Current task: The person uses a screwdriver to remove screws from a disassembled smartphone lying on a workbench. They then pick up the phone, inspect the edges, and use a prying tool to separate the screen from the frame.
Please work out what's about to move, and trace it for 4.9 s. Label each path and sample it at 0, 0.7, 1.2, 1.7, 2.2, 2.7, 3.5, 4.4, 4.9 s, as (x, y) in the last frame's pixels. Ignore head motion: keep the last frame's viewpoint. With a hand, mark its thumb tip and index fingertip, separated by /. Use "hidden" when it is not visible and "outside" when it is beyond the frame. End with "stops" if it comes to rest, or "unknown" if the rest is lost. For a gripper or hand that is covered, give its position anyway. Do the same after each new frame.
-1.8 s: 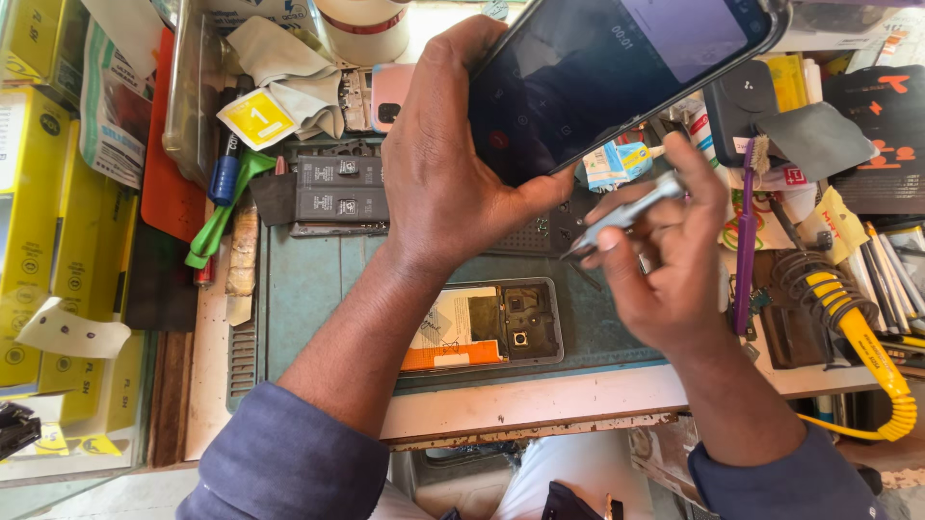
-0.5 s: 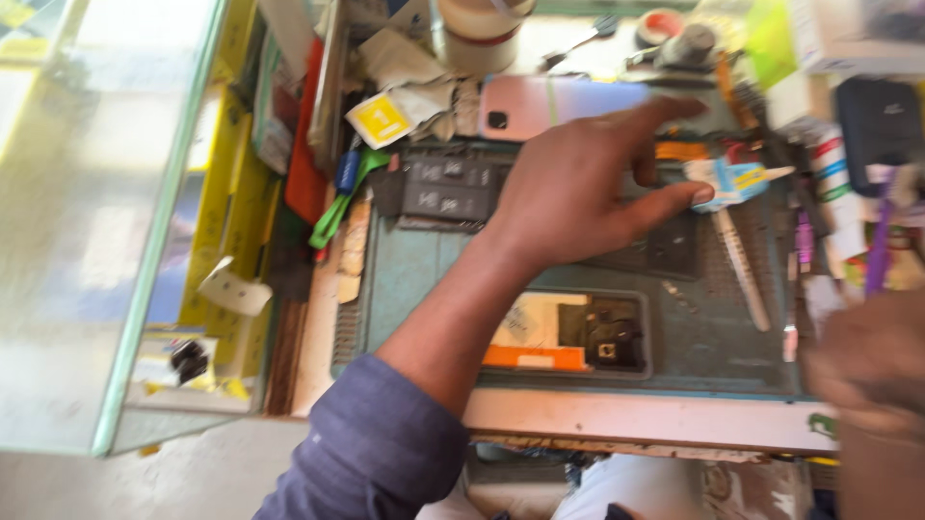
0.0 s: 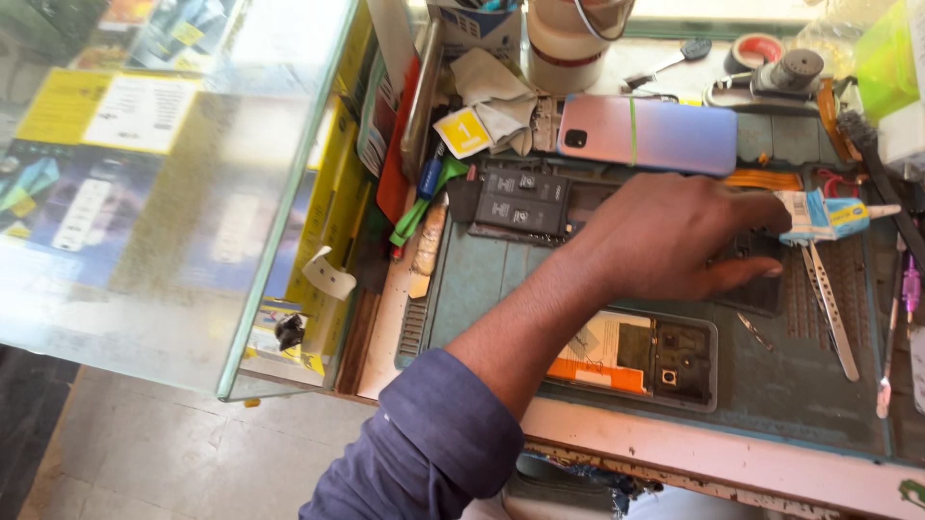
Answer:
left hand: (770, 274)/(775, 226) (715, 193)/(720, 171) (698, 242)/(706, 240) (697, 245)/(702, 246) (693, 247)/(699, 247) (686, 247)/(693, 244) (692, 254)/(693, 251) (692, 250)/(690, 248) (708, 234)/(698, 225)

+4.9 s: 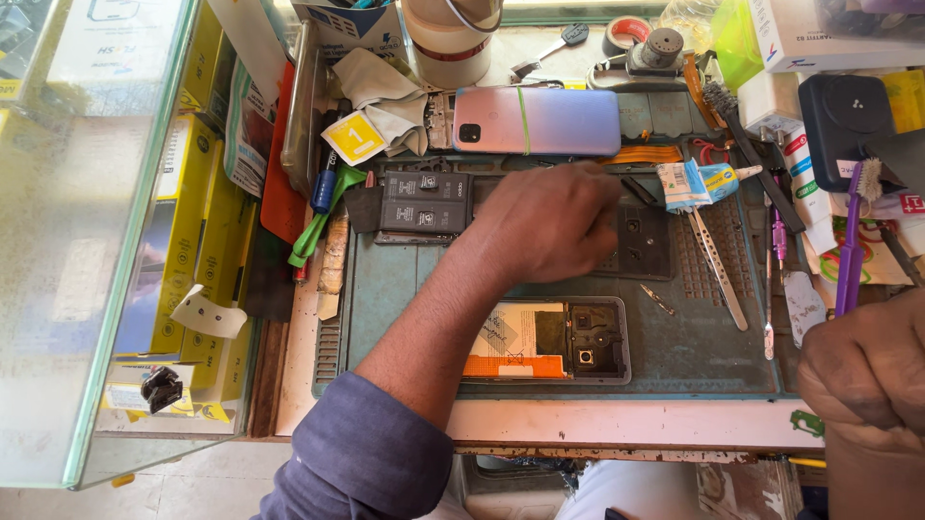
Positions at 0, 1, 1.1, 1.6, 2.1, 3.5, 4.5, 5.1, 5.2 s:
black smartphone in a case: hidden hidden hidden hidden hidden hidden (737, 317) (765, 245) (764, 235)
left hand: (601, 223)/(592, 216) (593, 233)/(590, 231) (590, 233)/(589, 231) (581, 237)/(579, 235) (578, 239)/(572, 239) (578, 245)/(575, 240) (594, 224)/(593, 220) (655, 349)/(689, 220) (655, 339)/(684, 209)

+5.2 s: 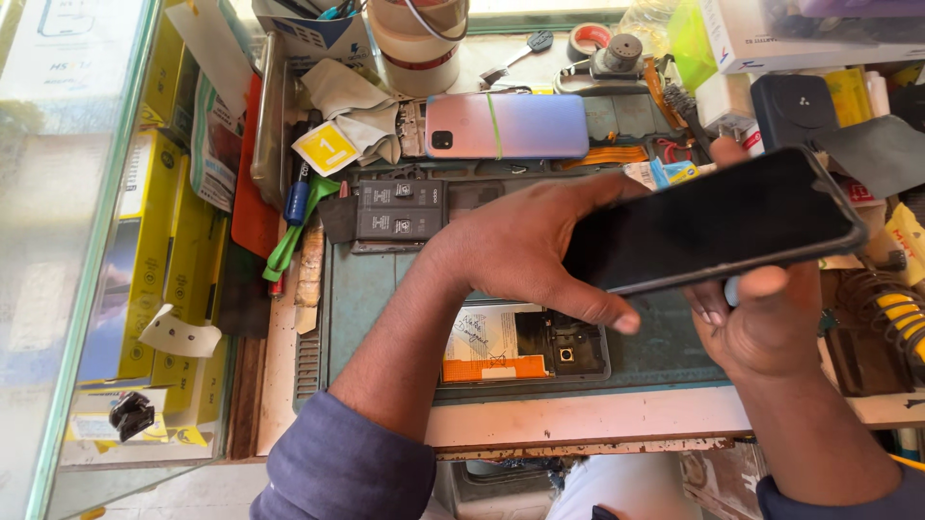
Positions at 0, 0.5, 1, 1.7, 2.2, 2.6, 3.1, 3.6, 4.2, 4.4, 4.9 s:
black smartphone in a case: (711, 224) (689, 166) (696, 170) (678, 165) outside (921, 1) outside outside stops
gray precision screwdriver: (733, 292) (755, 232) (728, 256) (735, 231) outside outside outside (634, 252) (691, 194) (719, 184) (685, 190)
left hand: (622, 330)/(643, 204) (621, 245)/(634, 141) (645, 249)/(629, 138) (602, 202)/(629, 136) (589, 163)/(620, 126) (576, 198)/(598, 178) (567, 198)/(588, 179) (561, 221)/(559, 200) (554, 214)/(546, 195) (551, 209)/(543, 194) (542, 218)/(541, 204)
right hand: (772, 287)/(720, 154) (747, 203)/(724, 200) (751, 203)/(717, 183) (735, 175)/(714, 186) outside outside outside (609, 253)/(593, 266) (667, 201)/(687, 171) (679, 205)/(704, 166) (660, 213)/(705, 157)

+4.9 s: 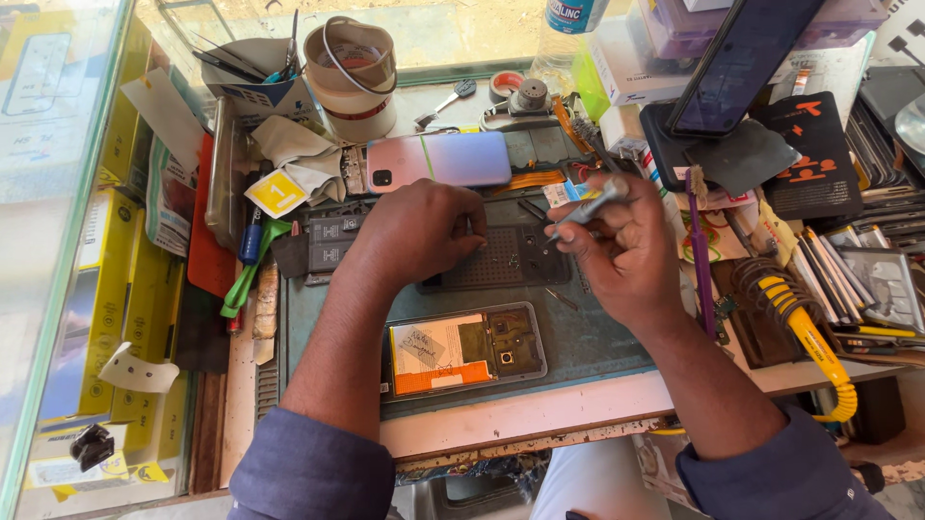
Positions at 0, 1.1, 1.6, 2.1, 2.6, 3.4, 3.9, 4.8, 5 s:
gray precision screwdriver: (584, 212) (550, 257) (512, 318) (505, 325) stops
left hand: (472, 245)/(471, 233) (458, 302)/(437, 281) (464, 326)/(443, 297) stops
right hand: (567, 233)/(595, 184) (532, 276)/(548, 212) (500, 343)/(499, 286) (496, 354)/(499, 297) (494, 351)/(493, 300) (506, 350)/(486, 302) (509, 334)/(480, 289) (519, 328)/(482, 289) (520, 330)/(484, 293)

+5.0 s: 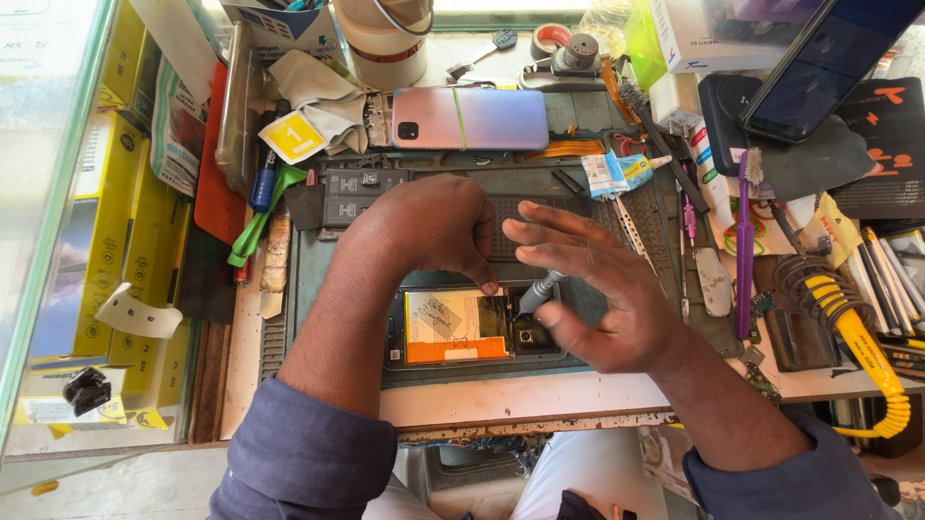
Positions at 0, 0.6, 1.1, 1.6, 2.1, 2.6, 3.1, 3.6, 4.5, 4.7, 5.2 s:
gray precision screwdriver: (538, 295) (536, 300) (535, 299) (538, 296) (537, 295) (536, 296) (535, 296) (535, 283) (610, 208) (614, 204) (617, 217)
left hand: (483, 296)/(465, 260) (484, 295)/(465, 260) (485, 296)/(464, 260) (485, 296)/(464, 260) (484, 297)/(466, 260) (484, 296)/(465, 261) (482, 296)/(466, 260) (483, 296)/(468, 257) (522, 246)/(517, 236) (533, 230)/(530, 223) (512, 184)/(493, 179)
right hand: (554, 304)/(524, 260) (564, 299)/(518, 264) (562, 296)/(519, 264) (562, 301)/(523, 257) (556, 306)/(521, 258) (552, 302)/(521, 258) (548, 311)/(522, 269) (538, 304)/(535, 228) (608, 218)/(653, 156) (609, 214)/(657, 157) (602, 226)/(647, 167)

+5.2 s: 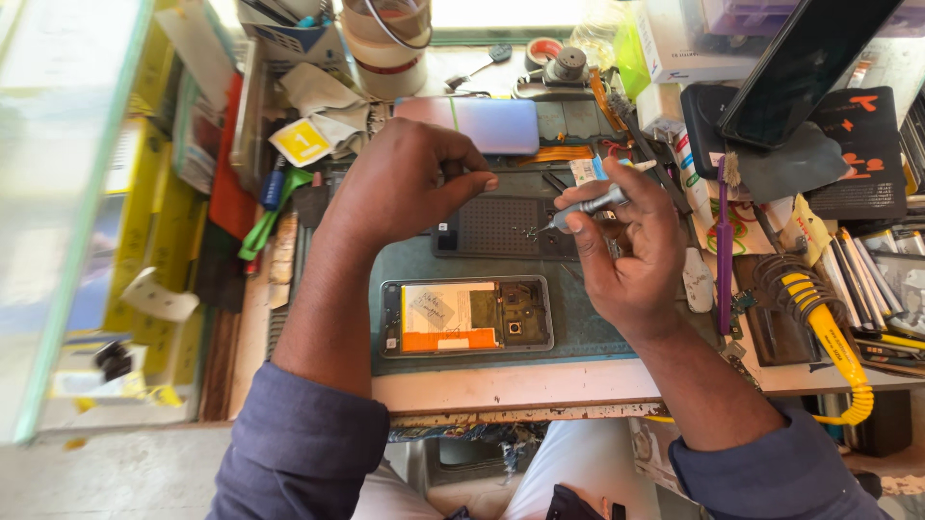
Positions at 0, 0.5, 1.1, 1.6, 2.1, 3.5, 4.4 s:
gray precision screwdriver: (582, 211) (605, 218) (556, 247) (491, 268) (486, 269) (478, 273) (476, 271)
opened smartphone with orange battery: (467, 315) (471, 326) (523, 326) (541, 330) stops
left hand: (488, 184)/(471, 181) (395, 379)/(392, 290) (447, 381)/(443, 298) (467, 174)/(453, 165) (437, 271)/(430, 251) (446, 278)/(434, 258) (445, 284)/(434, 263)
right hand: (571, 220)/(605, 164) (602, 217)/(645, 162) (543, 256)/(573, 186) (488, 288)/(484, 219) (483, 286)/(480, 226) (474, 289)/(463, 239) (496, 287)/(466, 232)

